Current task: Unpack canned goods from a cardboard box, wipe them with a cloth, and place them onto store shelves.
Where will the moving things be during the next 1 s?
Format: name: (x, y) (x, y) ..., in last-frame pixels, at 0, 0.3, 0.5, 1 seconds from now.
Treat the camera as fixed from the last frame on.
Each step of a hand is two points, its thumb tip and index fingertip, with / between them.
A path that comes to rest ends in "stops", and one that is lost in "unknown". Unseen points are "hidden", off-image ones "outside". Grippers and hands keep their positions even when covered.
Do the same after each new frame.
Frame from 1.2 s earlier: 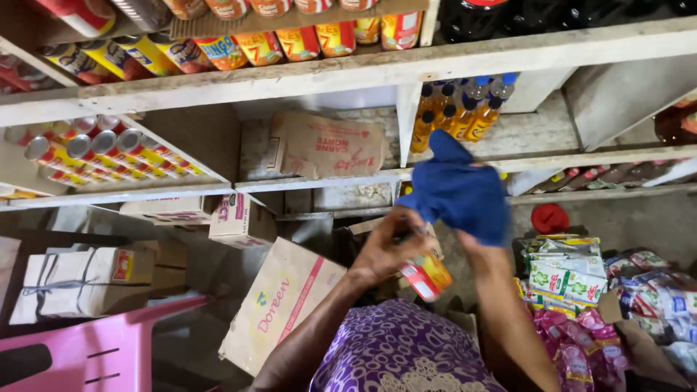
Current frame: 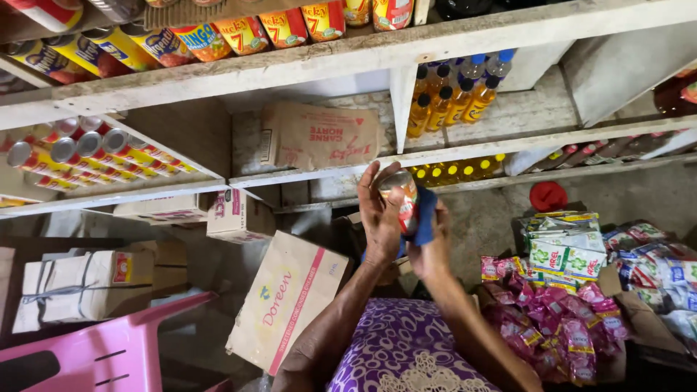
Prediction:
can with red and yellow label: (400, 200) (404, 202) (416, 213) (408, 209)
blue cloth: (424, 216) (420, 217) (437, 202) (429, 202)
left hand: (400, 192)/(376, 163) (409, 196)/(394, 164) (419, 210)/(404, 169) (405, 199)/(399, 176)
right hand: (428, 201)/(430, 198) (420, 198)/(415, 181) (423, 188)/(415, 191) (428, 174)/(417, 182)

